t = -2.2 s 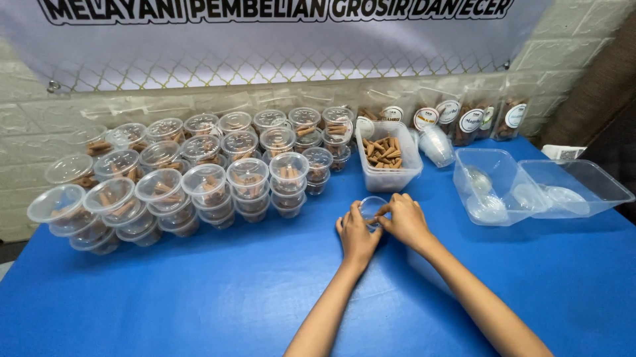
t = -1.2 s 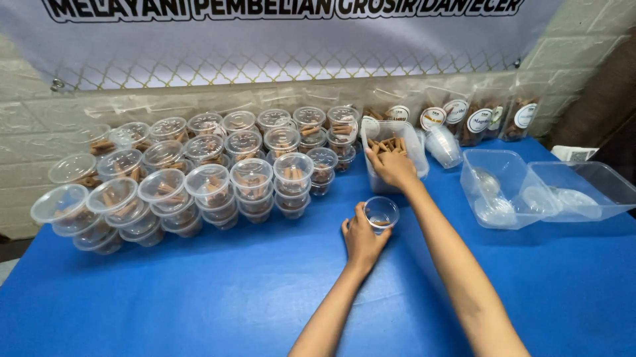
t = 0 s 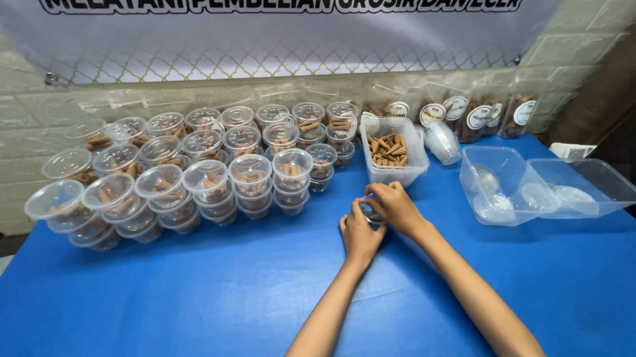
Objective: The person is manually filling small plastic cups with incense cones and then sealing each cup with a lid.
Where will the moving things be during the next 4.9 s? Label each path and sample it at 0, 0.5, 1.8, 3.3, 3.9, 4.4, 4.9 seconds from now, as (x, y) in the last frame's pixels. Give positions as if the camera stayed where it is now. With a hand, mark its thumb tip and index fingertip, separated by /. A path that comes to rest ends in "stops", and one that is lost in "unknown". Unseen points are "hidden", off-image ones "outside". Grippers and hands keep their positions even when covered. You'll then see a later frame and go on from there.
brown incense cone: (372, 202) (374, 214) (377, 216) hidden hidden hidden hidden
brown incense cone: hidden hidden hidden hidden (391, 150) (379, 212) hidden
right hand: (363, 199)/(365, 192) (370, 201)/(372, 204) (385, 177)/(385, 172) (364, 150)/(376, 160) (391, 147)/(387, 147) (383, 205)/(385, 198) (392, 207)/(392, 203)

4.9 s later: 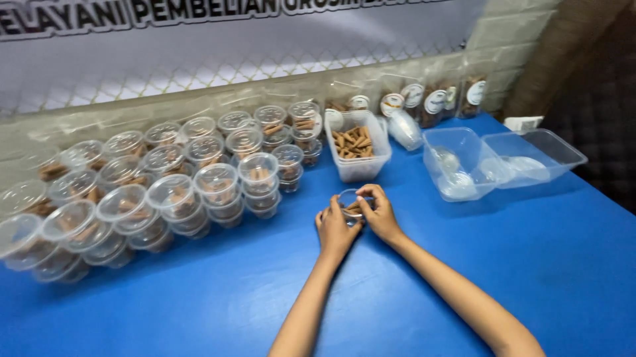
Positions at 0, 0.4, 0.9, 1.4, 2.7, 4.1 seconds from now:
small clear plastic cup: (353, 206) (413, 230) (431, 226) (432, 228) (338, 249) (338, 249)
round clear plastic lid: hidden hidden hidden (451, 180) (335, 228) (336, 237)
left hand: (361, 224)/(340, 197) (419, 251)/(401, 215) (436, 248)/(419, 210) (437, 248)/(420, 211) (324, 229)/(321, 208) (321, 247)/(330, 235)
right hand: (359, 197)/(358, 193) (423, 225)/(424, 220) (440, 189)/(446, 166) (457, 165)/(454, 162) (346, 220)/(340, 218) (355, 231)/(340, 234)

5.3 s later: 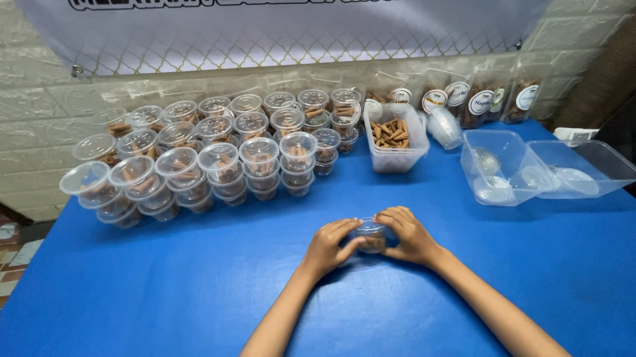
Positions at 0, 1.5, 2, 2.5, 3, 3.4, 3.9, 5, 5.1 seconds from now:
small clear plastic cup: (371, 239) (326, 131) stops
round clear plastic lid: (370, 226) (325, 122) stops
small clear plastic cup: hidden hidden hidden hidden hidden hidden (434, 119) (408, 165) (400, 181)
small clear plastic cup: hidden hidden hidden hidden hidden hidden (432, 114) (412, 161) (404, 175)
left hand: (364, 239)/(364, 222) (343, 224)/(337, 200) (343, 224)/(338, 200) (349, 238)/(346, 221) (391, 219)/(381, 202) (394, 222)/(384, 203) (392, 221)/(381, 202) (389, 202)/(380, 183) (382, 201)/(388, 190)
right hand: (375, 247)/(373, 221) (323, 139)/(326, 121) (352, 204)/(353, 175) (381, 241)/(376, 221) (426, 180)/(438, 156) (412, 142)/(421, 122) (431, 127)/(445, 114) (416, 182)/(427, 163) (411, 192)/(412, 188)

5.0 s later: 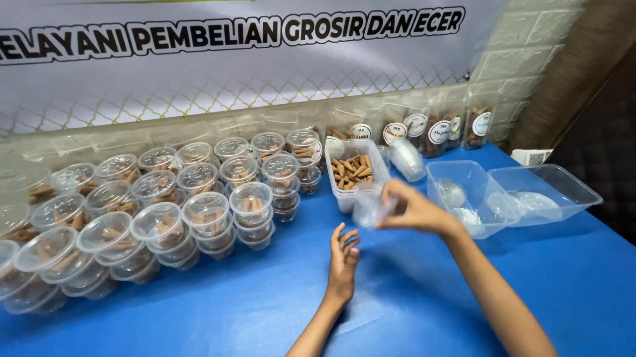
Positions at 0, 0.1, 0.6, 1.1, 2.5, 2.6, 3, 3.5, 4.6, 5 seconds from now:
small clear plastic cup: (369, 208) (362, 225) (368, 242) (359, 243) (353, 240) (353, 240) (354, 239) (353, 226) (346, 231) (348, 225)
small clear plastic cup: (372, 204) (366, 220) (370, 234) (409, 190) (397, 183) stops
left hand: (353, 250)/(343, 226) (345, 249)/(353, 233) (365, 244)/(361, 228) (372, 256)/(348, 228) (364, 256)/(334, 224) (364, 257)/(334, 224) (365, 257)/(335, 224) (362, 242)/(335, 213) (360, 240)/(336, 217) (359, 240)/(338, 218)
right hand: (378, 226)/(388, 205) (374, 237)/(376, 232) (380, 239)/(373, 245) (412, 196)/(413, 193) (394, 185)/(397, 176) (395, 180)/(400, 175) (399, 190)/(394, 175) (335, 178)/(341, 186) (349, 233)/(342, 220) (342, 226)/(340, 222)

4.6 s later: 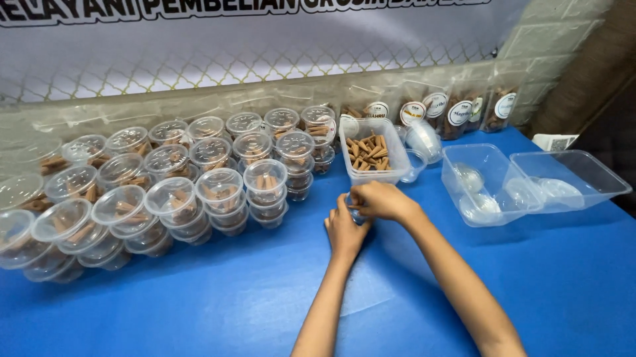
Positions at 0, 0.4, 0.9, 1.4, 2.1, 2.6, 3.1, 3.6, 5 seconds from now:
brown incense cone: hidden hidden hidden hidden hidden hidden (370, 161) (364, 182) hidden
right hand: (361, 213)/(355, 200) (355, 206)/(353, 202) (347, 168)/(358, 176) (362, 167)/(359, 161) (365, 205)/(365, 203) (353, 157)/(357, 162) (352, 161)/(362, 177) (369, 183)/(362, 177) (352, 154)/(358, 172)

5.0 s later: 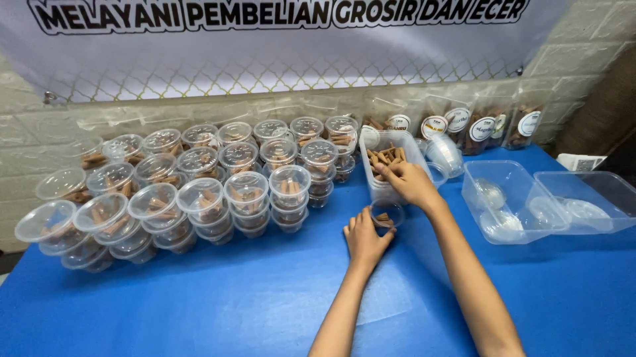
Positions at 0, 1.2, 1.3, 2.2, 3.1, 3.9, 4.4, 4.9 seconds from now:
small clear plastic cup: (387, 218) (468, 262) (494, 273) (506, 276) (511, 278) (434, 266) (367, 285) (367, 285)
round clear plastic lid: hidden hidden hidden hidden (503, 237) (473, 210) (352, 254) (367, 273)
left hand: (393, 233)/(372, 209) (465, 285)/(452, 251) (490, 299)/(477, 261) (507, 299)/(489, 261) (510, 300)/(495, 261) (434, 287)/(416, 244) (336, 265)/(330, 238) (351, 267)/(355, 250)
right hand: (374, 164)/(378, 182) (465, 261)/(479, 266) (496, 269)/(509, 273) (508, 224)/(499, 212) (501, 244)/(498, 235) (475, 208)/(465, 206) (375, 269)/(371, 271) (375, 248)/(373, 252)

